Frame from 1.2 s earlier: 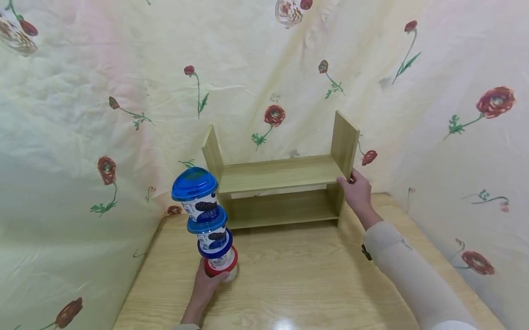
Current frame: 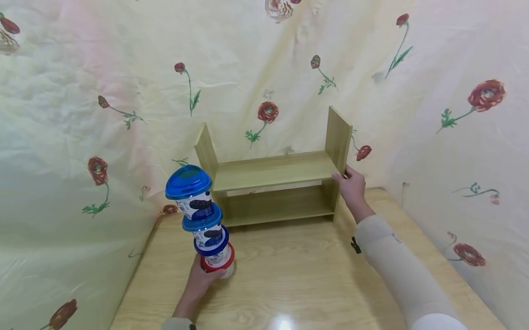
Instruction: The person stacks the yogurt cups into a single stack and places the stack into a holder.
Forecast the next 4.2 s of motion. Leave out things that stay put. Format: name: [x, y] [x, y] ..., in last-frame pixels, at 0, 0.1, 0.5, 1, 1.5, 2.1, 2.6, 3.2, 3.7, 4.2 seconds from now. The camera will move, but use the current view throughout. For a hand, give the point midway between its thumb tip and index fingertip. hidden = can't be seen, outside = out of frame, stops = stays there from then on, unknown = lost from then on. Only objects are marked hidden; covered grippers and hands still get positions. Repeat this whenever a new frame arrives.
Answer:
stack of four yogurt cups: [203, 223] [204, 222] [216, 219] [226, 212] [235, 202] [236, 179] [236, 164] [242, 147] [250, 133] [257, 115]
left hand: [226, 254] [228, 254] [237, 251] [247, 245] [254, 236] [256, 218] [255, 206] [260, 194] [267, 183] [274, 170]

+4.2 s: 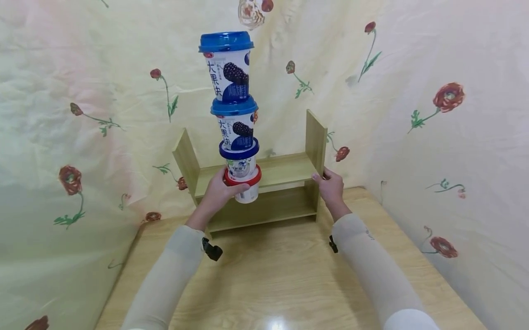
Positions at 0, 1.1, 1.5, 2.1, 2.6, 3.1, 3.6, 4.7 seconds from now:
stack of four yogurt cups: [235, 119] [241, 116] [243, 115] [241, 109] stops

